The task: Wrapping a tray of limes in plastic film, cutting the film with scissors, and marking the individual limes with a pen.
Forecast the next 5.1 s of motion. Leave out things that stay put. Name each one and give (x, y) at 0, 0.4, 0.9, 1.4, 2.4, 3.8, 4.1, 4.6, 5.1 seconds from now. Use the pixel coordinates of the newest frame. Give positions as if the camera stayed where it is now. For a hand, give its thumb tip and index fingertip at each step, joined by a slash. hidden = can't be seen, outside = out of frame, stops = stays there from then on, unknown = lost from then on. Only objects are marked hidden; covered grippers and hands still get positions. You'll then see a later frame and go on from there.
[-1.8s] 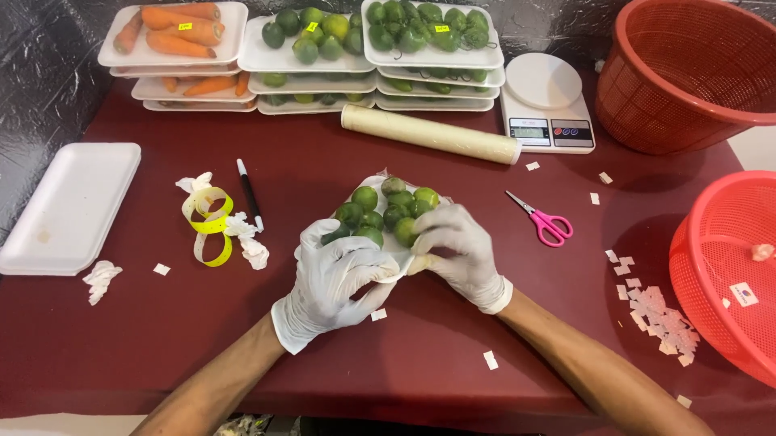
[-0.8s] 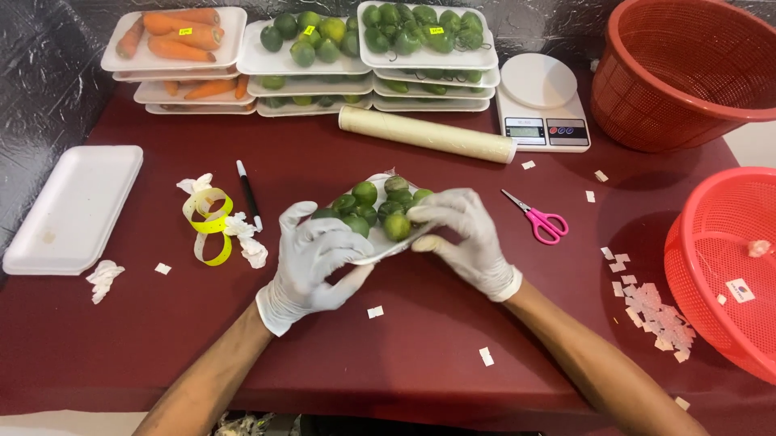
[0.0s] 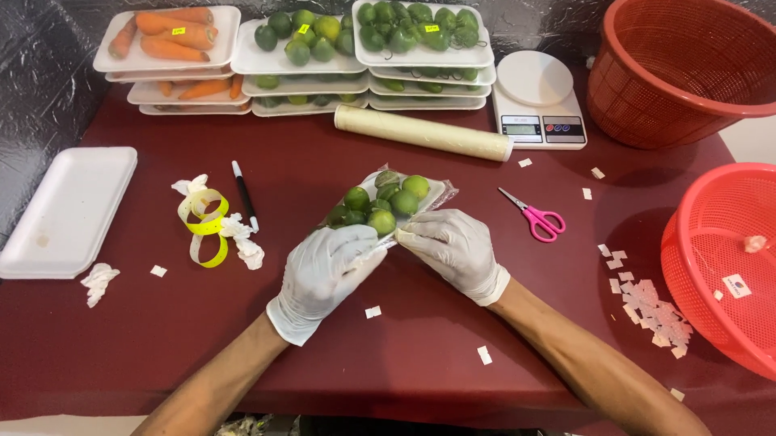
left hand: (381, 241)/(372, 241) (379, 243)/(370, 237) (385, 261)/(379, 244) (388, 259)/(371, 245) (361, 252)/(355, 263) (389, 261)/(383, 270) (390, 263)/(384, 270) (381, 256)/(380, 268) (385, 269)/(383, 279)
right hand: (406, 246)/(399, 240) (399, 251)/(396, 247) (396, 250)/(398, 242) (387, 250)/(392, 237) (394, 251)/(399, 210) (424, 218)/(424, 225) (426, 218)/(429, 224) (420, 220)/(415, 214) (417, 228)/(423, 223)

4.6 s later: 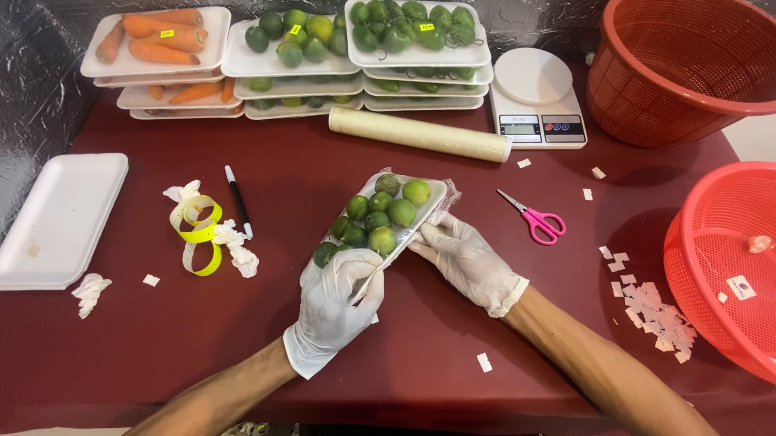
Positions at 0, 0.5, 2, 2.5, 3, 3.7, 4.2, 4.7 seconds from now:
left hand: (375, 262)/(375, 274) (380, 275)/(378, 286) (377, 266)/(371, 272) (370, 262)/(366, 270) (377, 267)/(373, 273) (376, 267)/(371, 273) (383, 269)/(379, 273) (409, 261)/(380, 246)
right hand: (416, 223)/(411, 217) (413, 230)/(419, 226) (427, 206)/(425, 221) (421, 221)/(414, 226) (430, 224)/(426, 228) (423, 224)/(423, 223) (408, 234)/(414, 219) (406, 233)/(415, 216)

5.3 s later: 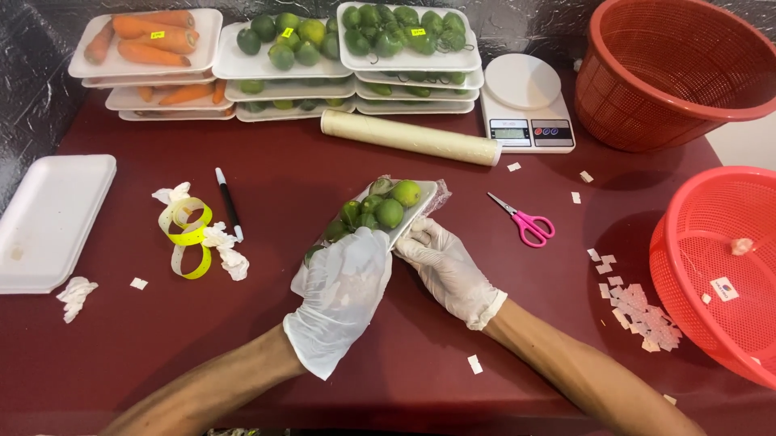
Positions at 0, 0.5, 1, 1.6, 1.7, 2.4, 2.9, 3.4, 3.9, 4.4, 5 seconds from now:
white foam tray of limes in plastic film: (366, 228) (364, 236) (353, 242) (353, 234) (354, 234) (352, 233) (351, 235) (346, 239) (350, 241) (343, 252) (341, 257)
left hand: (354, 258)/(358, 259) (317, 282)/(346, 279) (372, 265)/(352, 266) (368, 254)/(360, 255) (371, 252)/(363, 252) (377, 252)/(360, 254) (369, 255)/(363, 254) (358, 255)/(360, 250) (362, 262)/(363, 260) (356, 268)/(349, 276) (377, 258)/(370, 268)
right hand: (394, 243)/(409, 232) (392, 251)/(402, 224) (376, 269)/(387, 256) (417, 216)/(409, 231) (405, 227)/(406, 234) (406, 231)/(410, 236) (400, 238)/(414, 238) (395, 245)/(415, 250) (395, 245)/(447, 193) (396, 258)/(397, 242) (388, 268)/(426, 203)

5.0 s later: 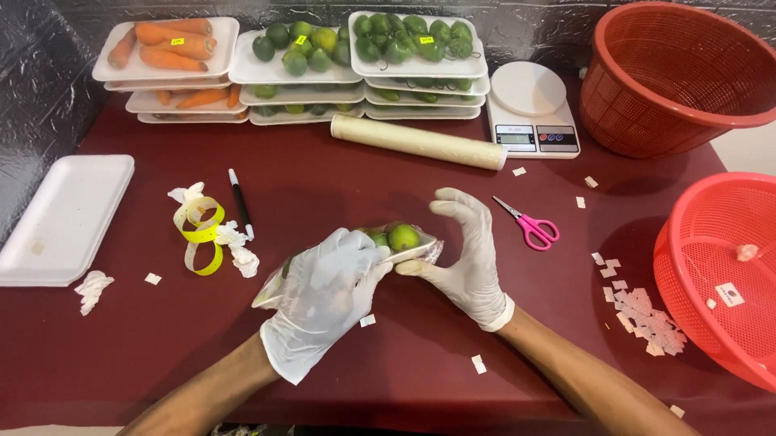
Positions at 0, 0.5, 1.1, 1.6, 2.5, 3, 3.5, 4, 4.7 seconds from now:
white foam tray of limes in plastic film: (350, 257) (343, 249) (340, 253) (338, 258) (336, 257) (344, 253) (341, 257) (344, 256) (346, 235)
left hand: (386, 258)/(378, 268) (377, 243)/(371, 257) (375, 243)/(371, 252) (375, 261)/(364, 261) (375, 257)/(385, 256) (386, 265)/(389, 268) (396, 271)/(387, 259) (399, 264)/(391, 269) (368, 268)/(365, 278)
right hand: (396, 268)/(434, 206) (405, 240)/(408, 241) (399, 248)/(411, 249) (401, 262)/(404, 240) (414, 252)/(410, 257) (397, 257)/(410, 252) (404, 270)/(412, 258) (408, 270)/(418, 260) (411, 226)/(393, 239)

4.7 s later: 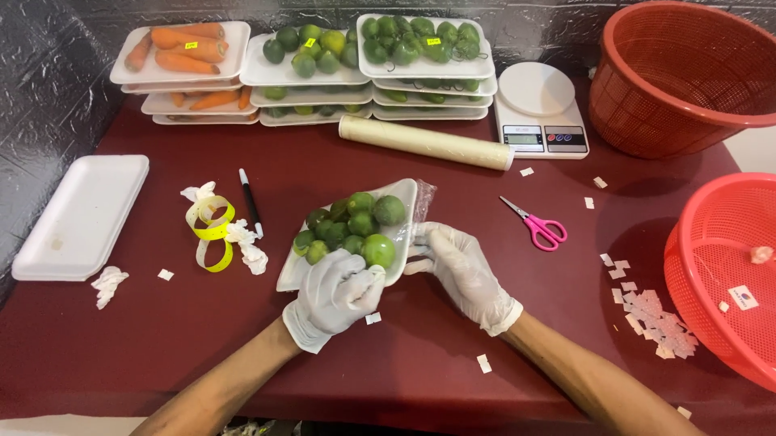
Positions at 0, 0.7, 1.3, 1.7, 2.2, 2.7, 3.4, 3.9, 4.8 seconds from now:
white foam tray of limes in plastic film: (352, 234) (357, 236) (356, 242) (360, 248) (366, 251) (366, 248) (361, 242) (363, 244) (361, 235)
left hand: (374, 266)/(371, 277) (386, 271)/(378, 288) (375, 279)/(373, 294) (377, 290)/(377, 308) (380, 294)/(374, 305) (393, 296)/(364, 296) (380, 284)/(360, 298) (386, 276)/(373, 289) (400, 257)/(405, 245)
right hand: (416, 225)/(398, 238) (419, 235)/(424, 235) (411, 249)/(425, 249) (409, 270)/(473, 178) (408, 287)/(413, 270) (400, 291)/(404, 281) (448, 213)/(433, 230) (421, 237)/(424, 240) (418, 240)/(429, 241)

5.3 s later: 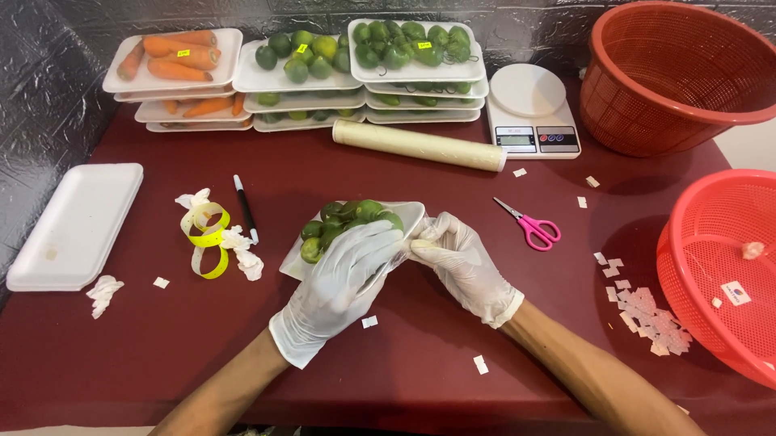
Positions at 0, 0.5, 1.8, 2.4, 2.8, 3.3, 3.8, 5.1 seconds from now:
white foam tray of limes in plastic film: (353, 240) (359, 247) (354, 243) (356, 243) (356, 241) (356, 243) (354, 255) (366, 257)
left hand: (398, 257)/(403, 241) (394, 272)/(402, 268) (375, 274)/(409, 257) (394, 268)/(396, 262) (384, 267)/(389, 262) (383, 280)/(392, 272) (368, 289)/(376, 287) (388, 284)/(396, 283)
right hand: (408, 247)/(421, 243) (409, 255)/(442, 188) (402, 258)/(413, 245) (413, 256)/(429, 225) (417, 239)/(418, 229) (416, 238)/(422, 222) (410, 268)/(417, 259) (405, 278)/(419, 260)

